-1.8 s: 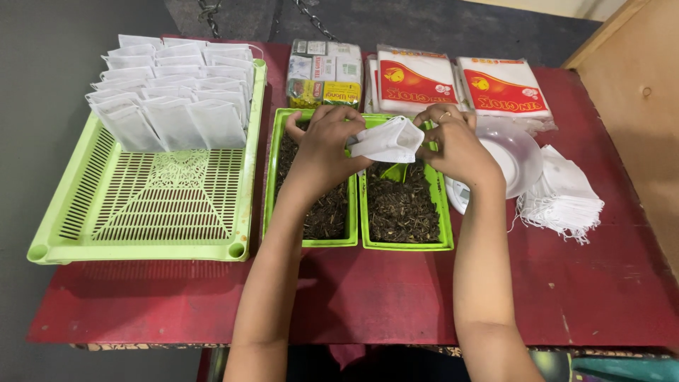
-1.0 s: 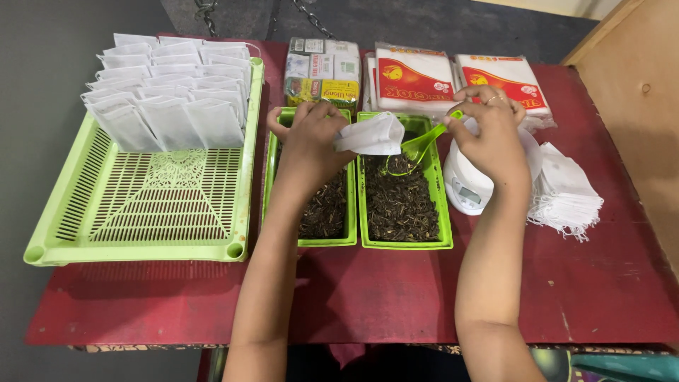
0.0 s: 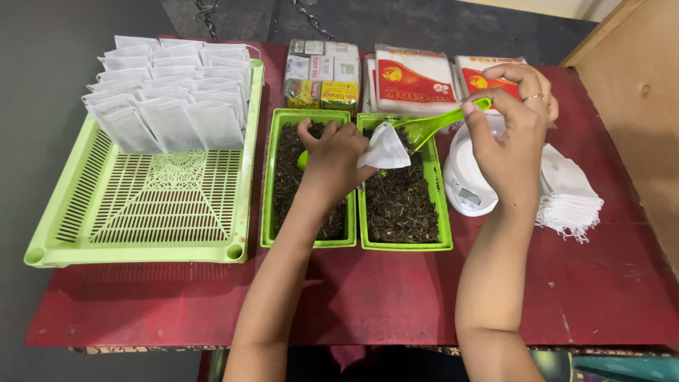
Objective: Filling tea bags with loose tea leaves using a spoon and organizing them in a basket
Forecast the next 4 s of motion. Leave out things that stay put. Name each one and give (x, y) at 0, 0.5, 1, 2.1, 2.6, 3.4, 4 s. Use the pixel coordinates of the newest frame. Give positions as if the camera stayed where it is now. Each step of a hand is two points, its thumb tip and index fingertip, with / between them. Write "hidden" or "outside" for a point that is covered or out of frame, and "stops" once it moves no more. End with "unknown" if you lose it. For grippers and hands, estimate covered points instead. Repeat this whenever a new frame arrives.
white drawstring tea bag: (383, 150) (385, 147) (381, 141) (384, 133) (377, 127) (389, 135) (398, 133)
green plastic spoon: (435, 123) (430, 121) (428, 114) (461, 88) (414, 161) (407, 167) (407, 167)
left hand: (376, 173)/(363, 158) (383, 170)/(367, 155) (386, 161)/(359, 157) (385, 156)/(361, 153) (370, 147)/(357, 138) (399, 158)/(377, 121) (393, 156)/(381, 118)
right hand: (468, 103)/(470, 110) (461, 108)/(457, 108) (466, 113)/(459, 108) (521, 91)/(513, 88) (436, 135)/(439, 140) (414, 132)/(418, 131) (432, 115)/(427, 117)

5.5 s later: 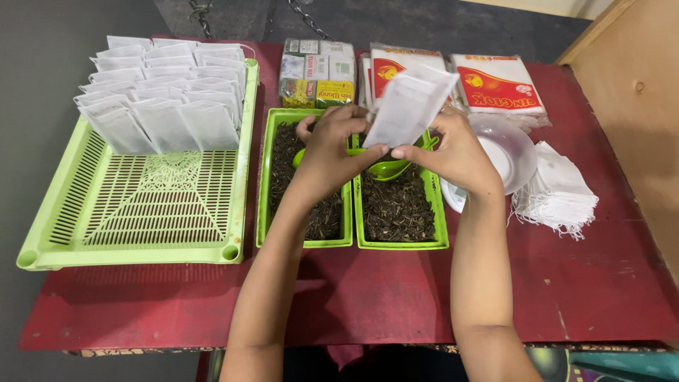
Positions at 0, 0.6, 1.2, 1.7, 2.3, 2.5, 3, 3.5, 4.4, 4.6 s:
white drawstring tea bag: (408, 107) (402, 123) (395, 118) (400, 124) (404, 116) (403, 114) (402, 123) (400, 127) (403, 120) (404, 127)
left hand: (385, 148)/(379, 137) (402, 158)/(384, 139) (390, 154)/(375, 138) (385, 138)/(378, 134) (392, 154)/(379, 142) (390, 148)/(381, 141) (396, 152)/(384, 144) (390, 134)/(382, 132) (382, 136)/(379, 132) (387, 140)/(375, 139)
right hand: (390, 151)/(390, 129) (383, 158)/(386, 132) (393, 154)/(393, 142) (403, 138)/(408, 129) (405, 131)/(410, 116) (407, 130)/(407, 130) (399, 137)/(404, 133) (388, 144)/(386, 137) (396, 137)/(396, 125) (397, 142)/(392, 133)

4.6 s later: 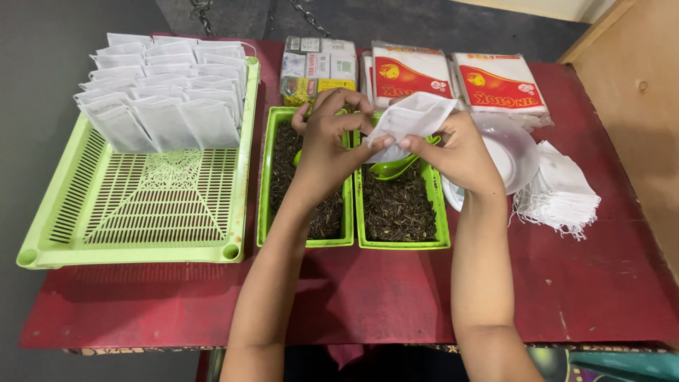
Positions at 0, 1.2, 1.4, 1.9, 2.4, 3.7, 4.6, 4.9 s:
white drawstring tea bag: (407, 125) (397, 120) (401, 130) (405, 145) (395, 145) (388, 142) (390, 155) (385, 152)
left hand: (390, 139)/(378, 138) (392, 144)/(379, 130) (395, 149)/(385, 134) (399, 141)/(391, 126) (384, 129)/(384, 127) (379, 125)/(374, 125) (390, 143)/(387, 126) (387, 134)/(383, 132)
right hand: (400, 141)/(395, 132) (402, 139)/(399, 131) (404, 139)/(399, 124) (390, 146)/(408, 137) (424, 119)/(399, 116) (409, 128)/(410, 120) (399, 137)/(404, 132) (401, 137)/(409, 130)

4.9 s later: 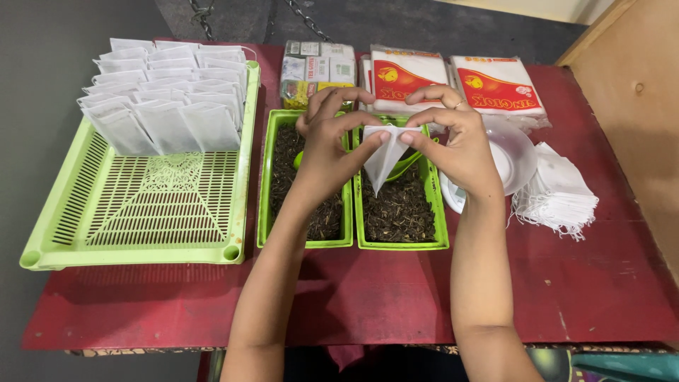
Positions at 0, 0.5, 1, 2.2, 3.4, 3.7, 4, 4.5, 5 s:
white drawstring tea bag: (384, 153) (392, 143) (388, 141) (380, 138) (382, 142) stops
green plastic spoon: (405, 163) (405, 163) (405, 163) (389, 167) (415, 156) (412, 156) (411, 158) (416, 147) (418, 142)
left hand: (385, 135)/(382, 132) (409, 172)/(399, 146) (389, 174)/(377, 148) (359, 161)/(357, 139) (361, 164)/(358, 140) (361, 163)/(357, 141) (360, 164)/(357, 143) (354, 164)/(353, 142) (353, 166)/(352, 144)
right hand: (400, 137)/(407, 131) (406, 136)/(412, 125) (411, 130)/(412, 121) (408, 142)/(410, 135) (436, 138)/(438, 137) (435, 138)/(433, 133) (425, 140)/(426, 135) (441, 127)/(442, 125) (442, 126)/(440, 123)

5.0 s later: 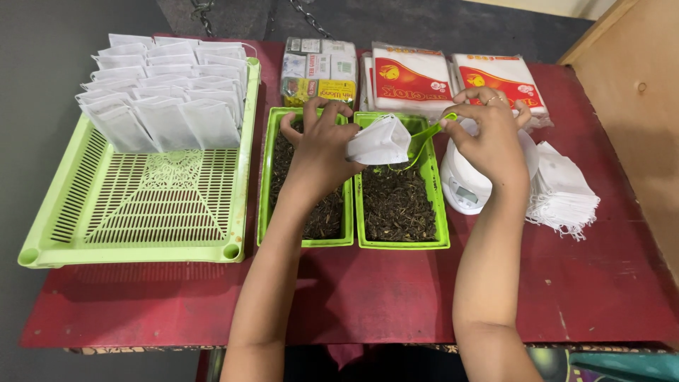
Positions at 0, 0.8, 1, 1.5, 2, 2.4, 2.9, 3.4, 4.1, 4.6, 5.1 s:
white drawstring tea bag: (380, 142) (378, 147) (379, 143) (376, 135) (370, 124) (371, 121) (382, 123) (389, 116) (397, 101) (395, 107) (399, 112)
green plastic spoon: (420, 140) (443, 116) (435, 112) (437, 96) (417, 123) (398, 164) stops
left hand: (355, 164)/(354, 142) (363, 175)/(353, 148) (369, 174)/(355, 149) (374, 165)/(352, 141) (358, 156)/(344, 139) (362, 152)/(346, 135) (377, 150)/(359, 138) (382, 151)/(368, 132) (383, 144)/(366, 140) (387, 148)/(375, 138) (392, 151)/(382, 139)
right hand: (444, 124)/(443, 122) (487, 99)/(488, 98) (475, 99)/(475, 98) (495, 99)/(491, 90) (448, 115)/(447, 112) (421, 152)/(433, 150) (385, 160)/(398, 149) (418, 118)/(422, 117) (397, 144)/(403, 126) (400, 143)/(404, 129) (404, 134)/(407, 127)

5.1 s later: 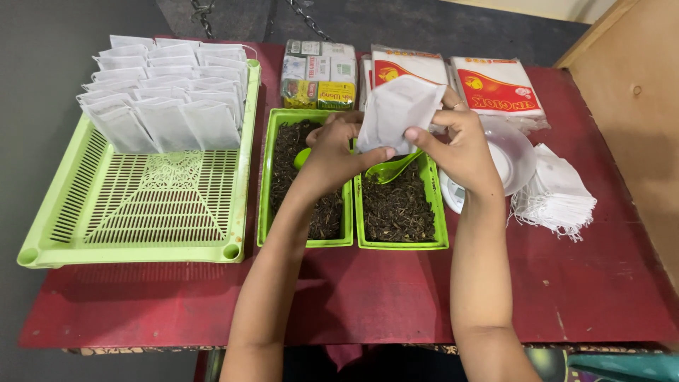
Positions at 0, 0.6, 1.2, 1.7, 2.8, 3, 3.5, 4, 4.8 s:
white drawstring tea bag: (399, 115) (397, 122) (403, 127) (404, 126) (380, 117) (382, 115) (384, 120) (382, 117) (439, 103)
left hand: (392, 153)/(382, 141) (390, 143)/(375, 127) (391, 163)/(383, 148) (396, 155)/(388, 135) (365, 122)/(355, 124) (353, 117)/(350, 121) (356, 126)/(354, 125) (357, 122)/(354, 124) (414, 96)/(412, 102)
right hand: (404, 136)/(406, 129) (396, 134)/(399, 126) (393, 142)/(395, 129) (399, 124)/(403, 142) (404, 124)/(407, 124) (402, 124)/(411, 126) (406, 127)/(413, 126) (406, 124)/(410, 123) (461, 110)/(463, 111)

